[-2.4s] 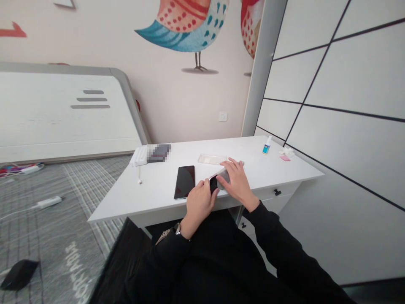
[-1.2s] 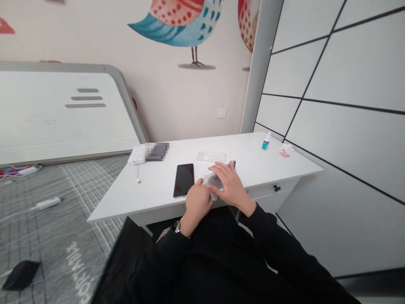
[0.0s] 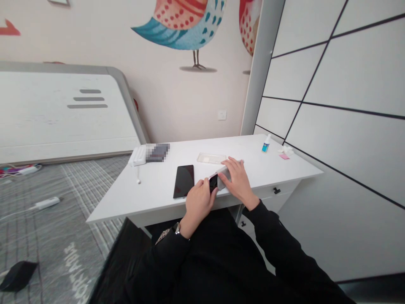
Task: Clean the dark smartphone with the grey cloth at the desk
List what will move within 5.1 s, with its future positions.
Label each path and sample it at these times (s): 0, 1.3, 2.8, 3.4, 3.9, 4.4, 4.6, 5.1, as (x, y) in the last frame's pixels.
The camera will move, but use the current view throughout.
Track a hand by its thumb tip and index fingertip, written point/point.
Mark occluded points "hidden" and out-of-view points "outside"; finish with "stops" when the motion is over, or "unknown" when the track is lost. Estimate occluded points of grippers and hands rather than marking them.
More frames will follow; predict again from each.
grey cloth: (224, 174) (225, 174) (222, 176) (225, 174) (223, 176) (218, 180) (220, 177) (225, 175)
right hand: (216, 175)/(218, 165) (219, 174)/(218, 164) (214, 180)/(214, 167) (217, 176)/(218, 165) (215, 178)/(215, 167) (210, 185)/(209, 171) (214, 180)/(213, 169) (216, 176)/(217, 166)

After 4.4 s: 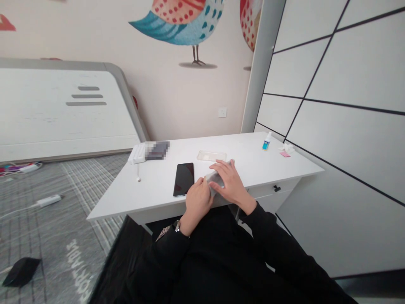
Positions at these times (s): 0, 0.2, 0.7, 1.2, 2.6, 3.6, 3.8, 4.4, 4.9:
grey cloth: (217, 177) (219, 175) (224, 173) (219, 176) (213, 181) (222, 172) (212, 183) (216, 178) (211, 183)
right hand: (209, 183)/(209, 169) (213, 178)/(213, 167) (215, 173)/(216, 164) (211, 177)/(211, 167) (208, 179)/(206, 171) (218, 166)/(215, 166) (204, 182)/(201, 175) (210, 176)/(209, 168) (197, 191)/(196, 180)

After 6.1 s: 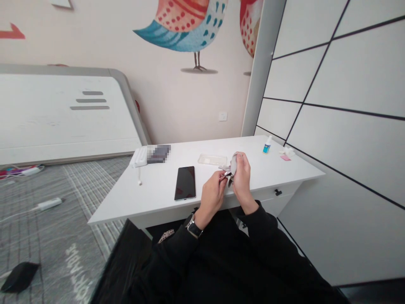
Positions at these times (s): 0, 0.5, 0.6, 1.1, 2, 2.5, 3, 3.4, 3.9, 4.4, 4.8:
dark smartphone: (228, 176) (219, 180) (219, 180) (220, 181) (222, 184) (223, 183) (223, 185) (223, 185) (220, 185) stops
grey cloth: (233, 166) (222, 167) (223, 167) (222, 170) (219, 167) (221, 167) (218, 169) (220, 170) stops
left hand: (225, 179)/(227, 176) (219, 183)/(222, 181) (219, 183)/(222, 180) (218, 185)/(221, 184) (220, 182)/(221, 181) (221, 182)/(222, 180) (222, 182)/(223, 180) (220, 184)/(222, 184) stops
right hand: (240, 155)/(233, 160) (212, 168)/(213, 160) (214, 167)/(216, 161) (217, 169)/(210, 170) (212, 162)/(215, 164) (212, 161)/(218, 164) (212, 162)/(212, 164) (214, 164)/(213, 166) (216, 166)/(210, 166) stops

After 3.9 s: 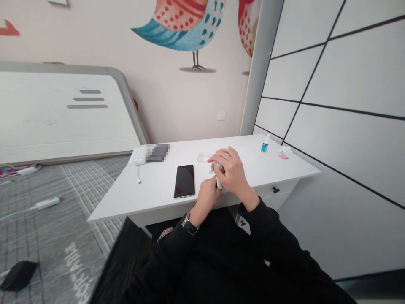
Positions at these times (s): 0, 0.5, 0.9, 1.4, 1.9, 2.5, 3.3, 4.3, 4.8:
dark smartphone: (218, 182) (217, 182) (218, 181) (218, 181) (218, 180) (218, 183) (219, 181) (219, 181) (226, 177)
grey cloth: (219, 170) (219, 168) (219, 169) (219, 167) (220, 166) (220, 166) (220, 166) (220, 167) (233, 166)
left hand: (218, 183)/(221, 182) (218, 182)/(220, 183) (218, 182)/(220, 183) (219, 181)/(220, 183) (219, 182)/(221, 182) (220, 182)/(221, 184) (220, 182)/(221, 183) (222, 183)/(221, 182) (225, 182)/(228, 177)
right hand: (214, 164)/(208, 163) (215, 164)/(209, 162) (216, 165)/(210, 164) (214, 164)/(210, 162) (215, 164)/(211, 158) (217, 166)/(210, 170) (217, 165)/(212, 164) (220, 163)/(215, 166) (242, 160)/(236, 163)

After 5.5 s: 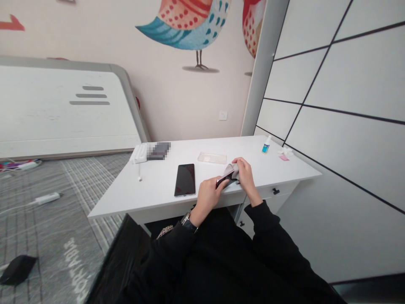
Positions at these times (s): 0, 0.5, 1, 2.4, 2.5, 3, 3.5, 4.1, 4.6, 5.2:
grey cloth: (232, 171) (233, 177) (237, 172) (230, 172) (230, 175) (227, 178) (228, 178) (228, 178) (226, 179) (221, 185)
right hand: (239, 161)/(233, 165) (234, 165)/(230, 173) (219, 173)/(214, 180) (214, 181)/(206, 179) (222, 174)/(214, 169) (223, 171)/(217, 172) (227, 169)/(221, 174) (227, 168)/(220, 172) (228, 169)/(220, 173) (217, 178)/(210, 180)

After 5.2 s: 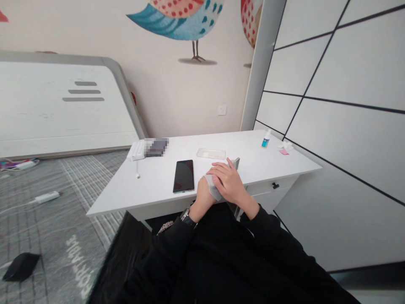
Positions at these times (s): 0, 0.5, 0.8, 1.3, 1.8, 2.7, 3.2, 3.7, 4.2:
grey cloth: (219, 181) (219, 181) (218, 181) (216, 181) (216, 182) (216, 182) (218, 182) (222, 175) (226, 172)
right hand: (216, 174)/(208, 176) (217, 175)/(209, 175) (218, 173)/(210, 172) (215, 174)/(208, 174) (214, 176)/(207, 175) (217, 174)/(209, 174) (220, 174)/(212, 172) (225, 168)/(218, 169) (228, 164)/(221, 167)

